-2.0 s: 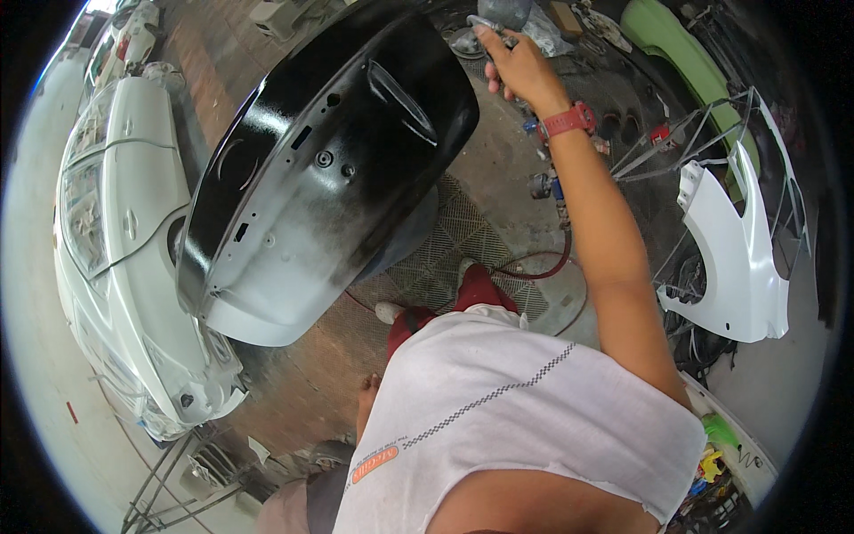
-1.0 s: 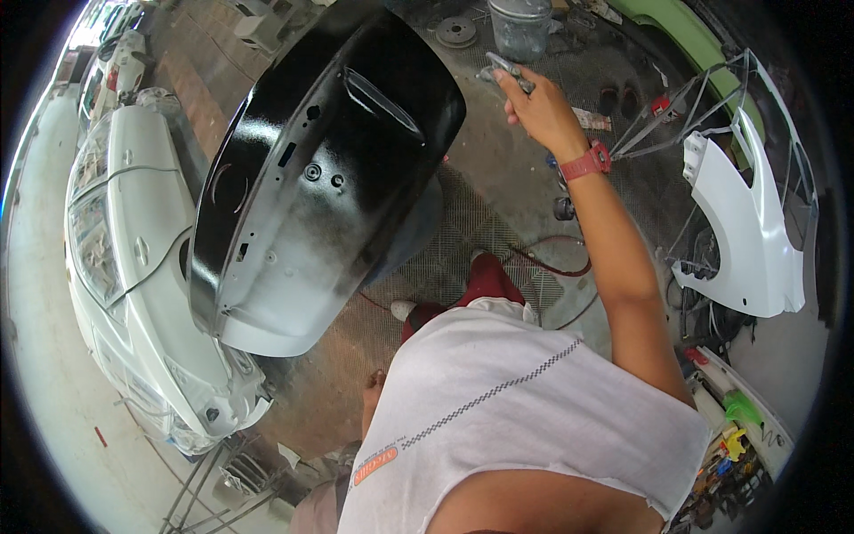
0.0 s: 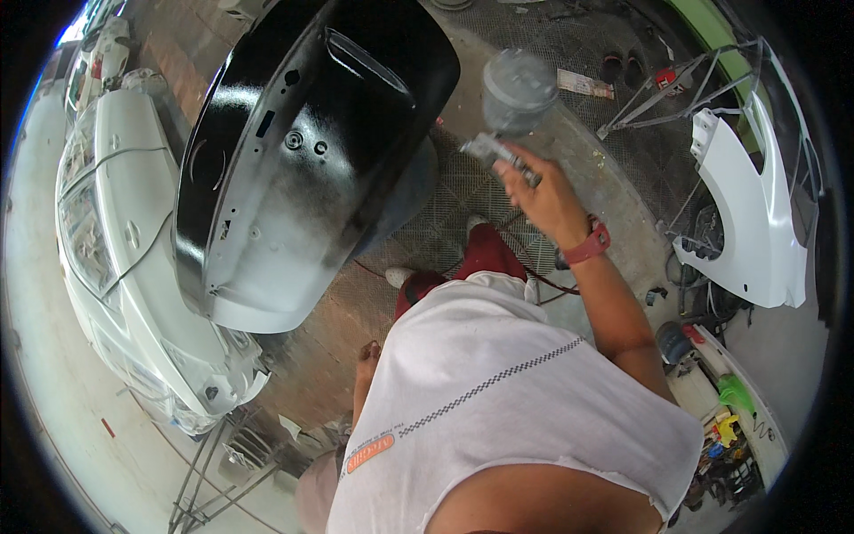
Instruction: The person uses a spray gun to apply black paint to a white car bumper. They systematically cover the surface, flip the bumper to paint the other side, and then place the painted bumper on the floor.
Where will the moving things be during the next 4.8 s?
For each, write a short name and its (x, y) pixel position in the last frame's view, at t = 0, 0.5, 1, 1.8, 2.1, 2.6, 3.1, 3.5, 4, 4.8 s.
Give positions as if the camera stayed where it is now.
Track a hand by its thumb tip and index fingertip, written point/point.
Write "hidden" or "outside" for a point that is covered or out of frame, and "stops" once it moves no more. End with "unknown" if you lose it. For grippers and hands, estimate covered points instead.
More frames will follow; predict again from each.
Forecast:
spray gun with paint cup: (496, 147) (500, 165) (517, 143) (501, 189) (515, 189) (507, 105) (502, 80) (482, 78) (469, 93) (446, 98)
left hand: (375, 341)/(374, 345) (375, 338)/(380, 340) (367, 345)/(369, 345) (362, 339)/(363, 337) (368, 326)/(370, 327) (473, 236)/(474, 233) (566, 150)/(565, 144) (556, 134)/(552, 128) (545, 135)/(548, 132) (533, 149)/(536, 139)
right hand: (497, 165)/(496, 146) (500, 184)/(500, 167) (515, 156)/(509, 156) (500, 206)/(495, 182) (514, 213)/(518, 177) (526, 121)/(500, 99) (521, 71)/(494, 67) (502, 71)/(474, 67) (480, 84)/(456, 86) (456, 96)/(435, 96)

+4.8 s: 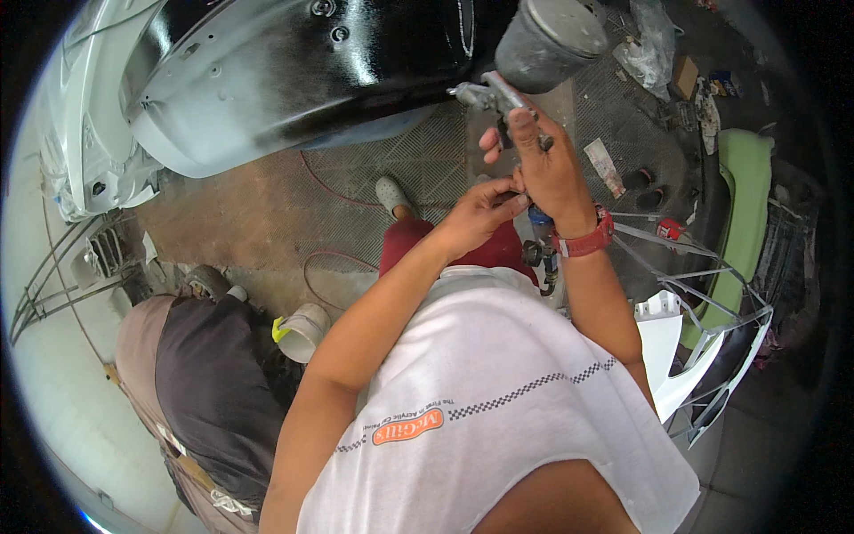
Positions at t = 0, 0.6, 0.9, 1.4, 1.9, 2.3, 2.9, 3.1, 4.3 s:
spray gun with paint cup: (499, 93) (474, 61) (418, 46) (354, 66) (349, 83) (430, 82) (383, 127) (418, 136) (356, 219)
left hand: (525, 201)/(535, 194) (367, 239)/(370, 227) (304, 261)/(300, 261) (381, 204)/(413, 196) (394, 226)/(404, 219) (433, 229)/(451, 224) (406, 257)/(418, 248) (419, 265)/(441, 248) (340, 296)/(340, 297)
right hand: (513, 111)/(492, 84) (480, 75)/(466, 95) (407, 62)/(416, 83) (294, 85)/(331, 90) (293, 108)/(329, 126) (380, 93)/(393, 125) (359, 145)/(369, 180) (391, 154)/(394, 181) (362, 246)/(364, 219)

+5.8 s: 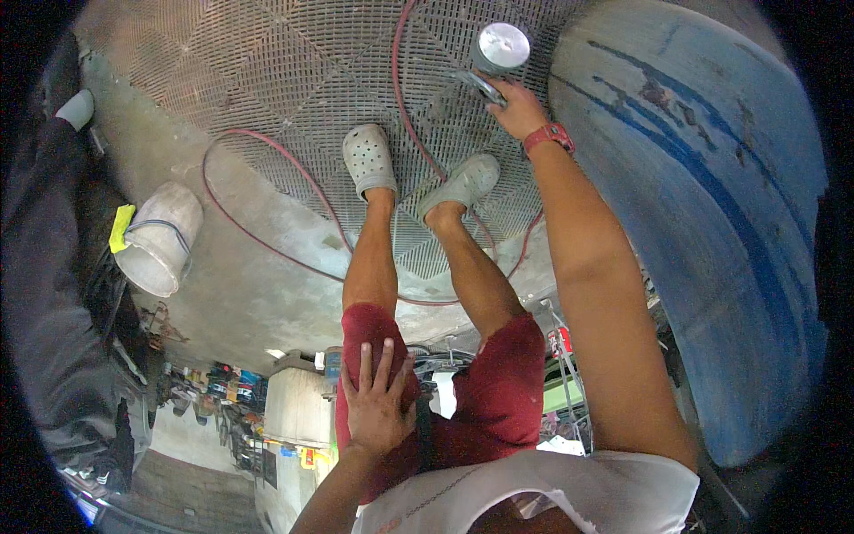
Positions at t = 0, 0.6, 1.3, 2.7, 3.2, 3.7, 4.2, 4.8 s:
spray gun with paint cup: (488, 77) (504, 88) stops
left hand: (417, 401)/(411, 357) (413, 390)/(403, 351) (295, 372)/(287, 341) (148, 298)/(139, 202) unknown
right hand: (489, 106)/(482, 76) (481, 177)/(513, 145) (550, 389)/(572, 359) (525, 349)/(526, 334) (590, 324)/(583, 297) (508, 193)/(494, 199) (600, 54)/(537, 116) unknown

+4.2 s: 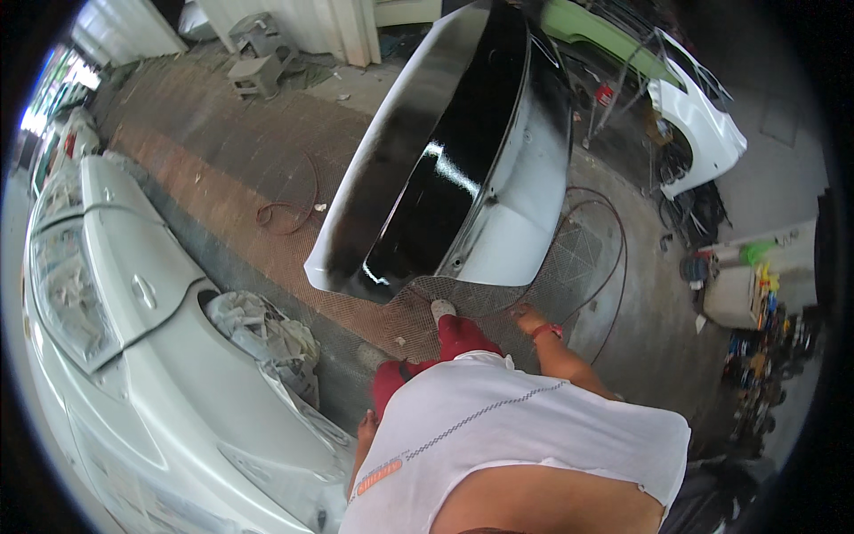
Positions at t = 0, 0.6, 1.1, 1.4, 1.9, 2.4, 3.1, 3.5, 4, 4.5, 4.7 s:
left hand: (368, 404)/(378, 413) (277, 323)/(286, 325) (269, 313)/(269, 318) (274, 279)/(273, 279) (258, 201)/(262, 212) (307, 123)/(315, 138) (385, 83)/(380, 108) (396, 64)/(387, 103) (401, 61)/(398, 94) stops
right hand: (508, 318)/(515, 308) (450, 364)/(464, 359) (429, 349)/(432, 351) (418, 360)/(427, 360) (383, 379)/(395, 385) (452, 417)/(459, 406) (546, 65)/(546, 95) (559, 66)/(541, 104) (566, 77)/(539, 112) (568, 91)/(538, 122) (572, 101)/(535, 133)

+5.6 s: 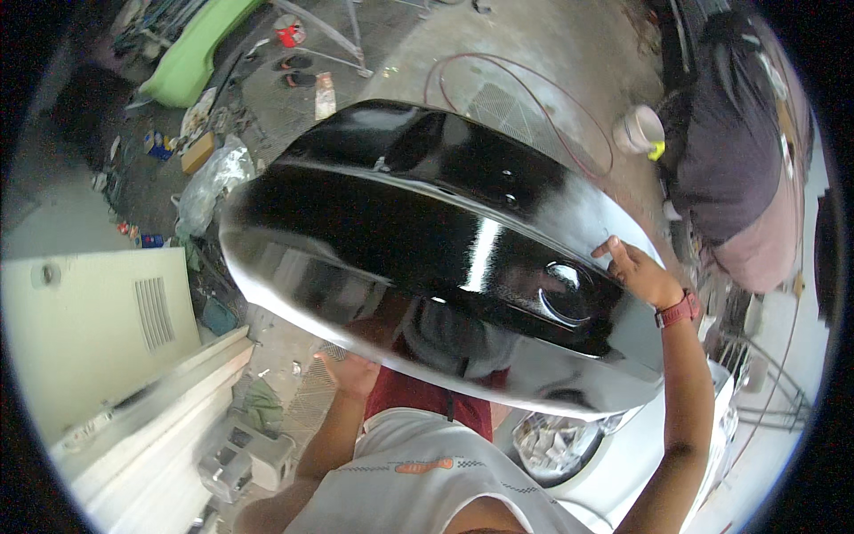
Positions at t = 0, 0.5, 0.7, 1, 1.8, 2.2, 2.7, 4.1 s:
black and white car trunk lid: (443, 260) (453, 268) (460, 279) (473, 292) (480, 318) (389, 398) (299, 529) outside
left hand: (311, 353)/(354, 326) (324, 354)/(365, 331) (325, 358)/(359, 335) (337, 367)/(377, 340) (387, 445)/(408, 406) (401, 502)/(392, 475) outside outside
right hand: (611, 239)/(600, 261) (610, 258)/(603, 276) (615, 270)/(608, 288) (632, 271)/(625, 286) (607, 328)/(602, 298) outside/(376, 464) outside outside

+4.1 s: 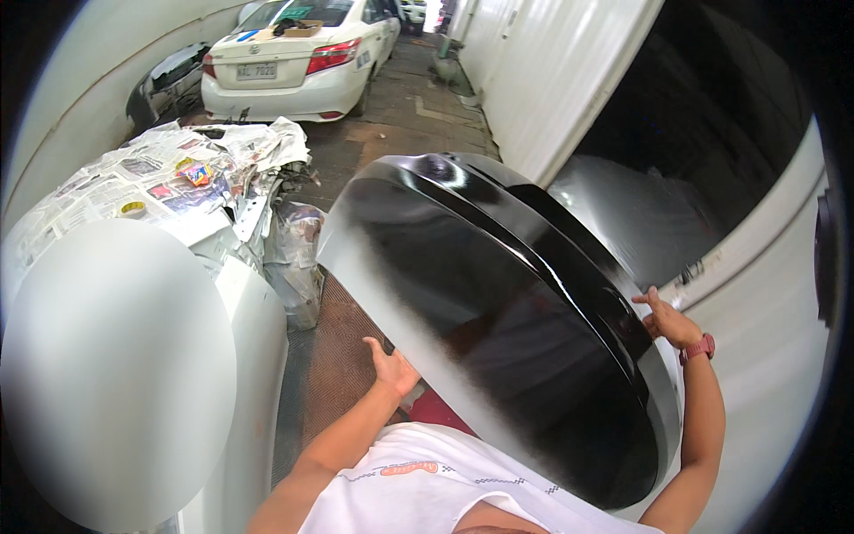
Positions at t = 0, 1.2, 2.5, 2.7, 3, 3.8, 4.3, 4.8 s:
black and white car trunk lid: (514, 318) (418, 98) (275, 20) (260, 18) (239, 16) (210, 22) (177, 35) (150, 50)
left hand: (362, 336)/(417, 328) (355, 140)/(381, 138) (253, 59)/(255, 49) (241, 55)/(241, 46) (219, 54)/(221, 44) (190, 65)/(195, 55) (160, 78)/(165, 70) (138, 90)/(142, 81)
right hand: (652, 287)/(636, 304) (468, 59)/(477, 76) outside outside outside outside outside (159, 9)/(163, 12)

